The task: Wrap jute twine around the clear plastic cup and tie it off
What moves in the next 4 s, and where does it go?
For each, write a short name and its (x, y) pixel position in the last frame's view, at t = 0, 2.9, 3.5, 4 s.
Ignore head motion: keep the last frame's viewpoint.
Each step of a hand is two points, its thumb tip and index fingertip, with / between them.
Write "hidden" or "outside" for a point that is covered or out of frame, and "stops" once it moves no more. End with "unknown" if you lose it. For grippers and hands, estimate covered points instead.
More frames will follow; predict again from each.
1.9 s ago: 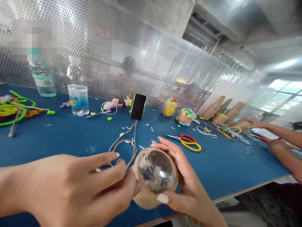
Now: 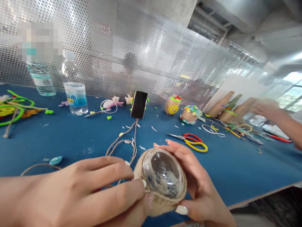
twine-wrapped clear cup: (160, 181) (159, 191) (153, 186) (150, 183)
jute twine strand: hidden outside (153, 225) (149, 222)
right hand: (176, 214)/(168, 145) (173, 225)/(168, 153) outside/(163, 152) outside/(163, 153)

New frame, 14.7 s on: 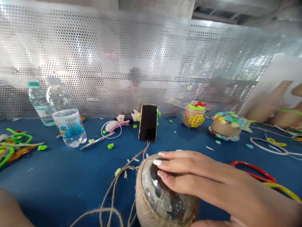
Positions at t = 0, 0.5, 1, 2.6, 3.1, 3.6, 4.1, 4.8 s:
twine-wrapped clear cup: (165, 194) (167, 192) (168, 192) (164, 192) (165, 193) (168, 192) (170, 198) (170, 201)
jute twine strand: (112, 205) (122, 202) (132, 200) (125, 209) (125, 213) (129, 194) (130, 204) (126, 198)
right hand: outside/(156, 185) (176, 221)/(162, 187) (188, 218)/(166, 183) (177, 223)/(159, 184) outside/(161, 181) (180, 221)/(153, 158) outside/(162, 189) outside/(158, 184)

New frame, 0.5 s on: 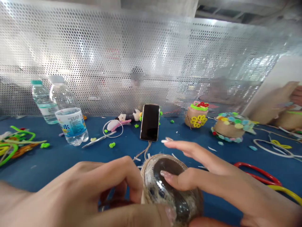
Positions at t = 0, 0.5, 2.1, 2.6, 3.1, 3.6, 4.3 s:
twine-wrapped clear cup: (171, 192) (172, 193) (168, 193) (169, 194) (171, 192) (174, 199) (174, 202)
jute twine strand: (125, 202) (135, 200) (128, 208) (129, 213) (132, 194) (134, 204) (130, 198)
right hand: (180, 222)/(165, 187) (192, 220)/(169, 184) (181, 224)/(162, 184) outside/(164, 181) (184, 222)/(156, 158) outside/(166, 189) outside/(162, 185)

